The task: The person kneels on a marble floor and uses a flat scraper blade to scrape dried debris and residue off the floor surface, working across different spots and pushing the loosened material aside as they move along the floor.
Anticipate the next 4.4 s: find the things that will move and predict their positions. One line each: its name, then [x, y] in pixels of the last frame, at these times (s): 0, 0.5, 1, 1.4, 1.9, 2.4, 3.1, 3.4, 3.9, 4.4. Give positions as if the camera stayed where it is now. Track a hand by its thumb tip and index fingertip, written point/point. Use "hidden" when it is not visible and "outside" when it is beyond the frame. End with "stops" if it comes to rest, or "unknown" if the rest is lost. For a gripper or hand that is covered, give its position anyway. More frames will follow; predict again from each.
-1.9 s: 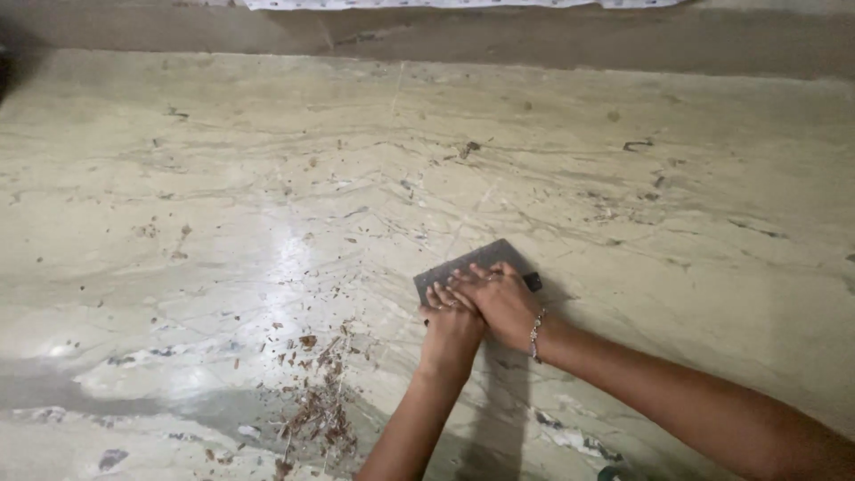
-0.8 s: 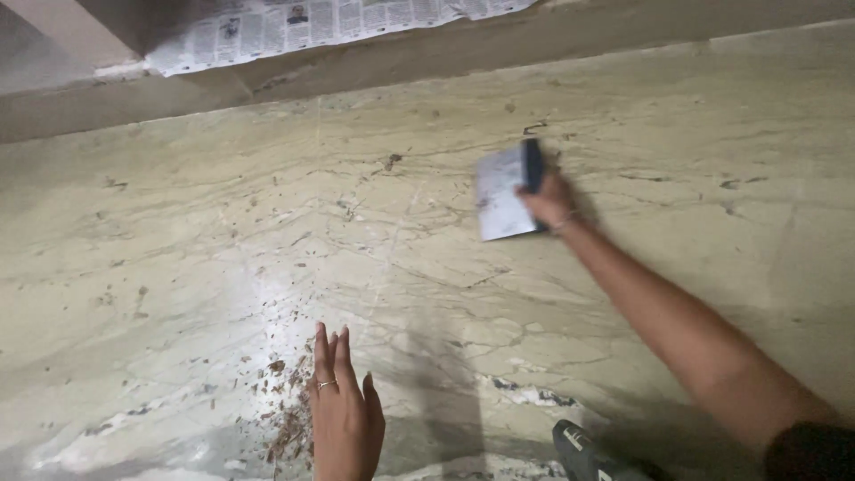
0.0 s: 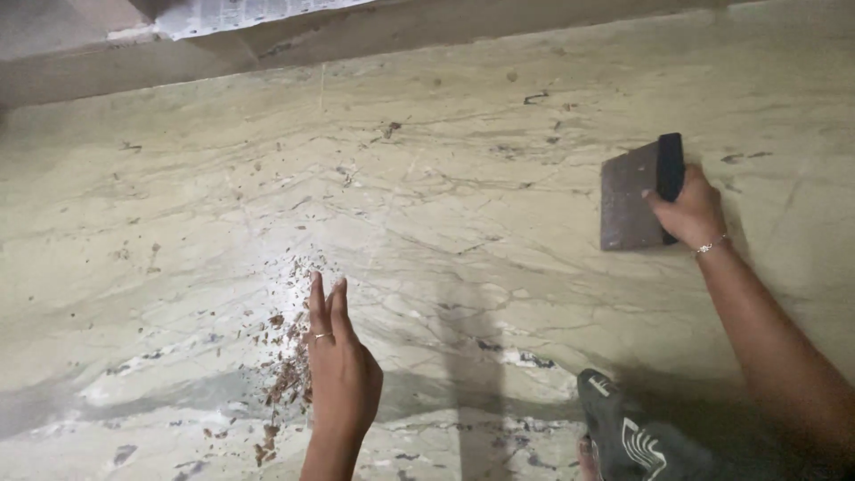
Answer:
flat metal scraper with black handle: [641, 194] [372, 309] [525, 246] [401, 354] [698, 135] [337, 198] [556, 91] [539, 99] [541, 107] [551, 113]
left hand: [344, 345]/[335, 281] [339, 360]/[328, 284] [318, 368]/[294, 291] [343, 317]/[338, 229] unknown
right hand: [627, 196]/[651, 180] [385, 304]/[395, 281] [527, 251]/[548, 231] [405, 346]/[409, 317] [693, 135]/[723, 127] [363, 208]/[365, 187] [564, 90]/[591, 88] [555, 111]/[561, 107] [541, 127]/[518, 111] [552, 130]/[528, 110]

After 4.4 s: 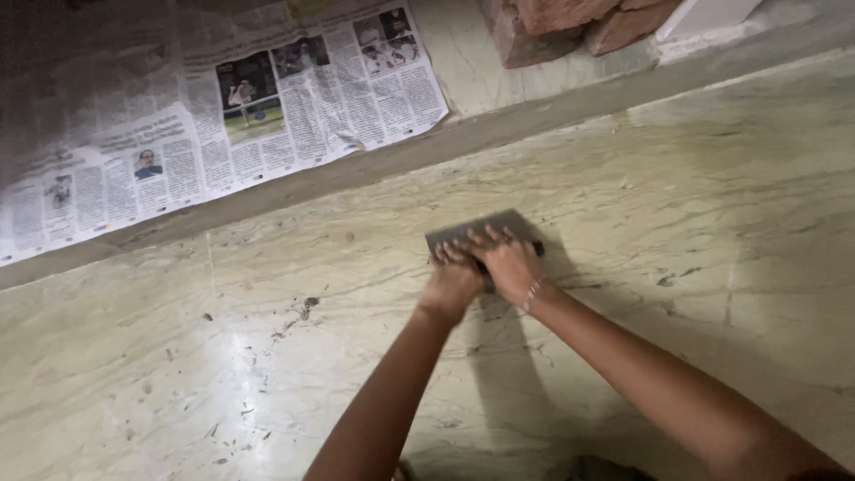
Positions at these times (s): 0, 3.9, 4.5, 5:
flat metal scraper with black handle: [481, 237] [580, 193] [384, 286] [455, 194]
right hand: [486, 253]/[455, 235] [587, 193]/[606, 179] [396, 272]/[407, 244] [449, 194]/[468, 192]

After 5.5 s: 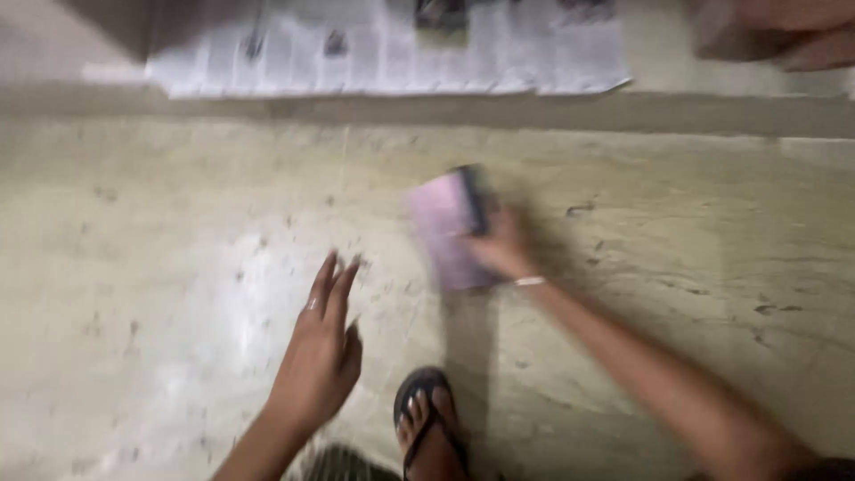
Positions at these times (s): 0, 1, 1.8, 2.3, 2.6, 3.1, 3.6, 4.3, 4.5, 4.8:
flat metal scraper with black handle: [452, 227] [398, 279] [500, 217] [478, 208] [491, 228] [406, 203] [336, 193] [347, 237] [322, 219] [409, 299]
left hand: [352, 334]/[355, 263] [356, 256]/[324, 174] [482, 222]/[466, 207] [493, 259]/[472, 228] [494, 269]/[471, 247] [427, 233]/[405, 224] [346, 226]/[332, 215] [359, 283]/[331, 255] [321, 274]/[303, 238] [406, 353]/[385, 318]
right hand: [463, 238]/[475, 221] [406, 284]/[390, 285] [515, 245]/[486, 231] [495, 225]/[467, 225] [499, 238]/[468, 243] [421, 218]/[397, 220] [348, 203]/[322, 209] [365, 252]/[337, 254] [342, 233]/[318, 242] [419, 314]/[390, 320]

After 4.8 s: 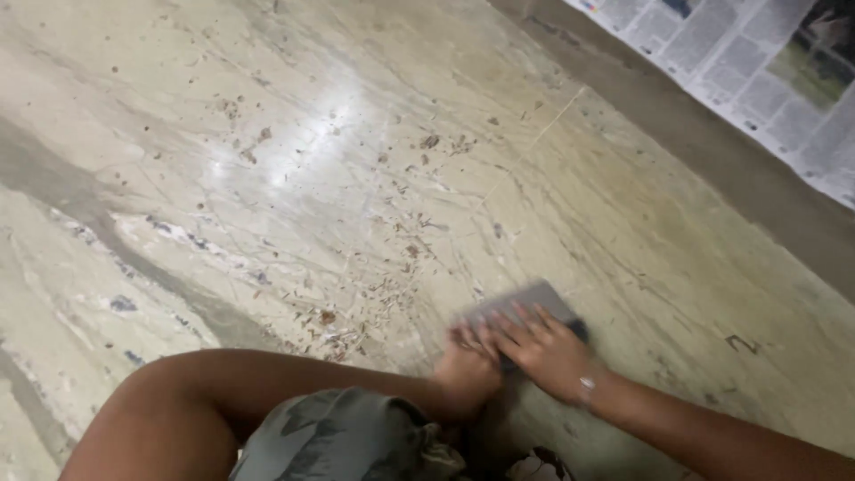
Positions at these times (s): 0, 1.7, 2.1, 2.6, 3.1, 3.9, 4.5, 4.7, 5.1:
flat metal scraper with black handle: [518, 318] [616, 165] [573, 161] [576, 174] [462, 141] [511, 200] [443, 173] [464, 190] [445, 194]
left hand: [480, 363]/[482, 316] [211, 472]/[284, 416] [515, 177]/[527, 172] [591, 265]/[566, 177] [469, 164]/[452, 134] [520, 225]/[496, 208] [452, 189]/[431, 172] [472, 205]/[459, 195] [450, 234]/[432, 204]
right hand: [518, 339]/[488, 324] [642, 195]/[596, 169] [581, 168]/[549, 168] [609, 207]/[570, 195] [495, 160]/[467, 149] [527, 217]/[499, 206] [466, 190]/[438, 174] [480, 200]/[457, 187] [455, 202]/[441, 196]

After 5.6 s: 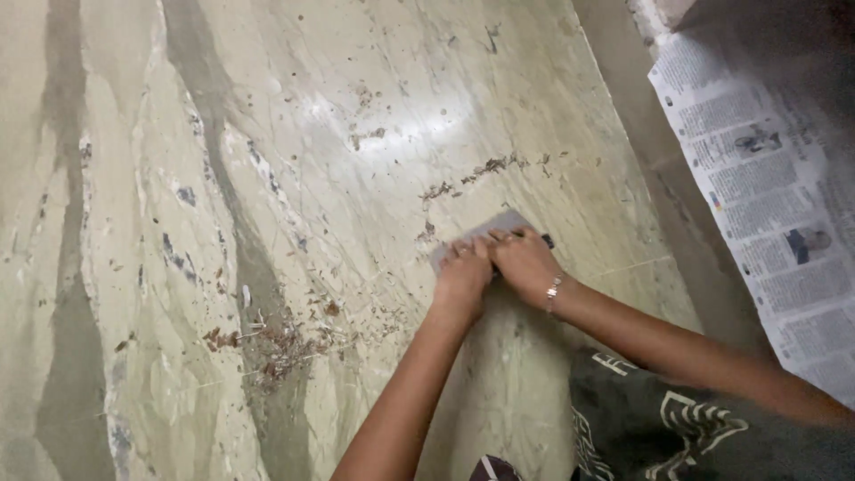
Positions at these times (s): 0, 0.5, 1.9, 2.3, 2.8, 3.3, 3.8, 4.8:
flat metal scraper with black handle: [488, 239] [510, 271] [468, 270] [472, 217] [539, 262] [570, 204] [584, 185] [616, 227]
left hand: [477, 292]/[479, 240] [504, 312]/[495, 268] [440, 297]/[440, 256] [420, 259]/[422, 197] [490, 314]/[475, 251] [547, 250]/[549, 207] [578, 217]/[571, 189] [610, 261]/[605, 230]
right hand: [496, 253]/[482, 238] [535, 301]/[511, 277] [463, 282]/[466, 275] [487, 237]/[457, 223] [580, 276]/[540, 257] [600, 239]/[568, 207] [603, 222]/[583, 191] [623, 252]/[613, 224]

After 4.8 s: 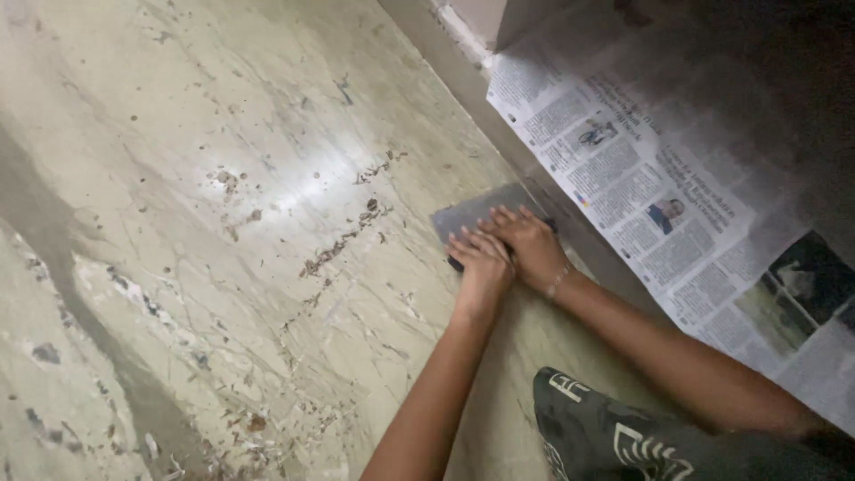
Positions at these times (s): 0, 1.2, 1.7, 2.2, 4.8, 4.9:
flat metal scraper with black handle: [486, 222] [476, 198] [438, 165] [422, 153] outside [257, 441]
left hand: [494, 253]/[479, 227] [480, 231]/[468, 208] [451, 187]/[434, 168] [428, 174]/[420, 155] outside outside
right hand: [499, 241]/[481, 220] [482, 225]/[472, 204] [453, 184]/[437, 168] [441, 164]/[427, 149] outside [293, 429]/[256, 427]

